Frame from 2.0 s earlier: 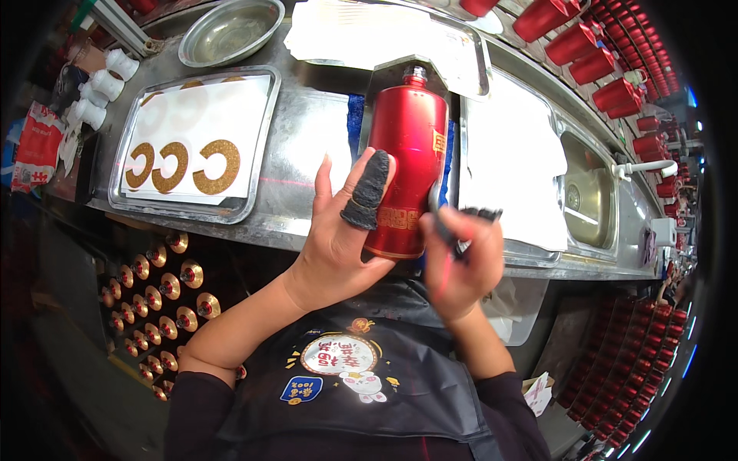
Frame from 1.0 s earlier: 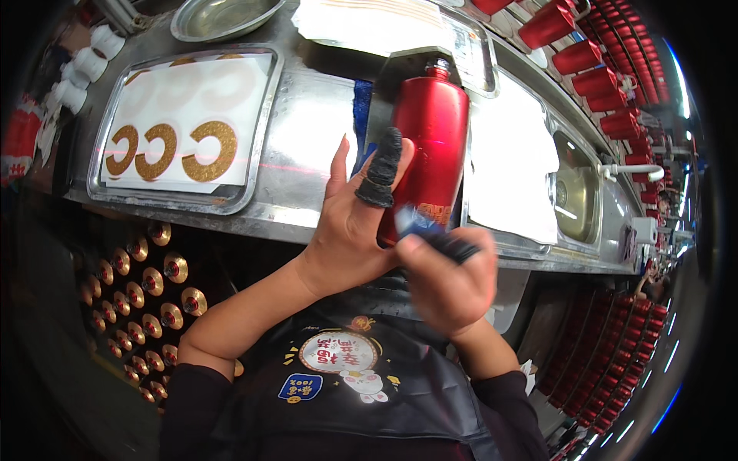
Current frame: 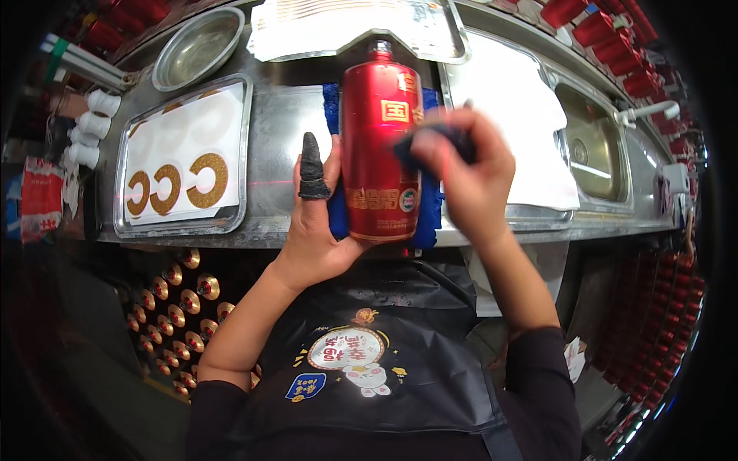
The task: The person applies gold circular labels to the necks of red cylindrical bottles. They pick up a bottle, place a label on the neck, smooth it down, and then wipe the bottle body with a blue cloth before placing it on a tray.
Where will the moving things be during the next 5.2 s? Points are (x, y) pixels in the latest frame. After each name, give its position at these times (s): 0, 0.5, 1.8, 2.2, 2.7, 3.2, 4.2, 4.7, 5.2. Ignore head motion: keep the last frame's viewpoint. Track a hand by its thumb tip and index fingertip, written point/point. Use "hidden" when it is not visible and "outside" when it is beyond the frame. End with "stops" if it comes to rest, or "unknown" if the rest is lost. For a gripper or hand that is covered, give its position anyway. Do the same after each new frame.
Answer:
red bottle with gold lettering: (382, 148) (376, 150) (375, 149) (409, 144) (394, 171) outside (294, 382) (279, 387) hidden
small dark blue wiping pad: (420, 150) (407, 85) (450, 193) (489, 176) hidden hidden hidden hidden hidden
left hand: (381, 237)/(333, 144) (399, 240)/(340, 146) (394, 272)/(354, 154) (380, 53)/(368, 68) (319, 76)/(313, 87) outside (300, 382)/(299, 387) (216, 359)/(211, 359) (328, 125)/(316, 83)
right hand: (420, 152)/(430, 136) (413, 94)/(418, 84) (454, 180)/(465, 182) (508, 153)/(498, 129) (391, 279)/(404, 158) (262, 267)/(183, 275) (277, 240)/(219, 224) (366, 194)/(337, 157) (468, 202)/(471, 174)

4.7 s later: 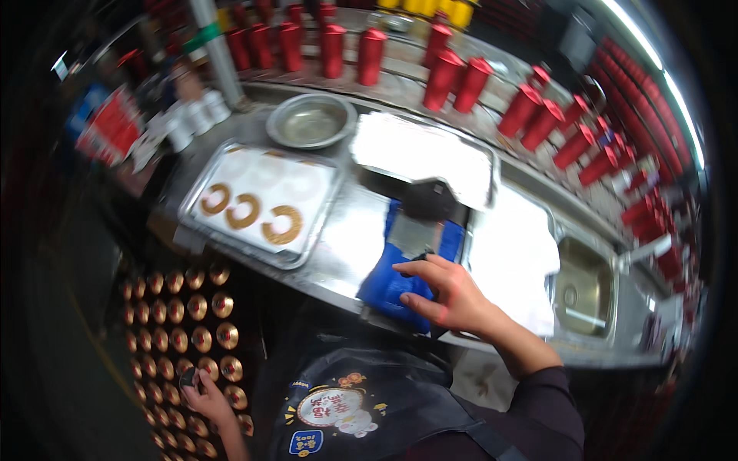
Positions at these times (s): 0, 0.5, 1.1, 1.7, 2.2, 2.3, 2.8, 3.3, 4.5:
small dark blue wiping pad: hidden hidden hidden (555, 315) (608, 369) (621, 393) (551, 426) (569, 402) (492, 310)
white cover paper sheet: (511, 259) (511, 259) (511, 259) (534, 265) (593, 321) (602, 356) (525, 427) hidden hidden
plain red bottle: hidden hidden hidden hidden hidden hidden hidden (424, 63) (366, 96)
left hand: (200, 373)/(194, 371) (398, 248)/(403, 218) (366, 256)/(368, 232) (348, 249)/(350, 227) (354, 233)/(356, 210) (354, 231)/(357, 209) (353, 236)/(358, 217) (333, 185)/(334, 172) (321, 60)/(337, 62)
right hand: (407, 301)/(398, 271) (469, 331)/(478, 312) (464, 327)/(471, 310) (581, 279)/(576, 279) (641, 367)/(643, 361) (653, 391)/(656, 384) (580, 418)/(582, 414) (594, 390)/(600, 386) (510, 277)/(520, 260)

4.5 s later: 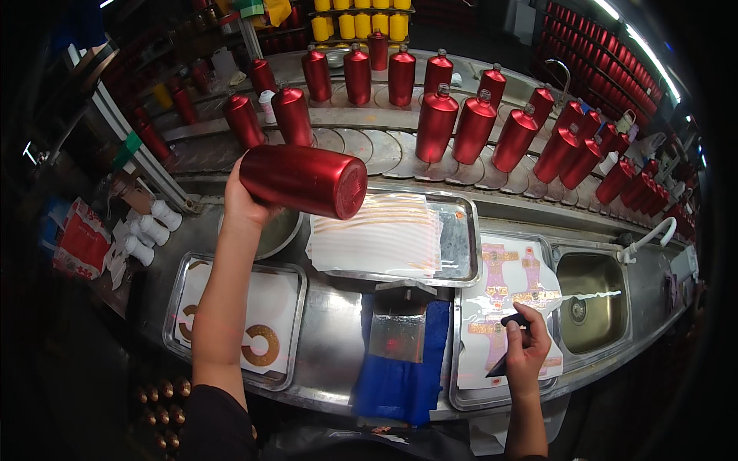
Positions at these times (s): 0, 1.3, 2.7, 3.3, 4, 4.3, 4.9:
small dark blue wiping pad: (499, 365) hidden hidden hidden hidden (435, 399) (417, 402)
plain red bottle: (302, 181) (375, 360) (359, 357) (347, 363) stops
gold C-shaped label: (261, 345) (261, 345) (219, 290) (202, 356) (346, 425) (348, 385) (335, 371)
left hand: (246, 150)/(264, 147) (267, 366)/(243, 333) (227, 283)/(214, 274) (227, 328)/(213, 310) (329, 408)/(297, 364) (337, 379)/(310, 347) (332, 378)/(305, 327)
right hand: (509, 326)/(516, 305) (369, 395)/(376, 347) (363, 394)/(374, 348) (327, 445)/(315, 424) (398, 410)/(404, 367) (397, 357)/(390, 293) (381, 360)/(402, 280)

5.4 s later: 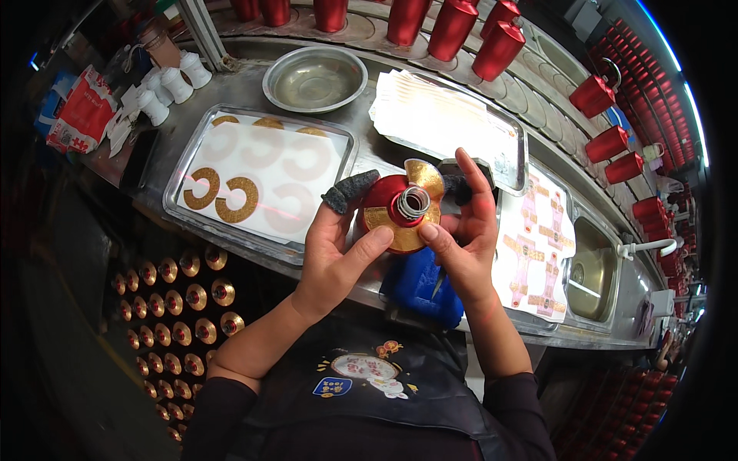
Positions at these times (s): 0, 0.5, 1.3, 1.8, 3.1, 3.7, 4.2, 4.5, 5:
small dark blue wiping pad: (439, 280) (440, 279) hidden hidden (436, 269) (452, 258) (445, 270) (444, 268) (446, 277)
left hand: (386, 232)/(371, 177) (384, 231)/(373, 177) (398, 241)/(379, 179) (403, 226)/(379, 179) (394, 271)/(361, 218) (420, 251)/(411, 226) (403, 261)/(392, 175) (396, 262)/(386, 176) (393, 275)/(405, 182)
right hand: (424, 226)/(461, 154) (424, 223)/(455, 154) (434, 218)/(460, 152) (424, 222)/(458, 150) (424, 208)/(445, 148) (435, 194)/(436, 142) (418, 214)/(433, 147) (422, 211)/(437, 150) (423, 214)/(441, 150)

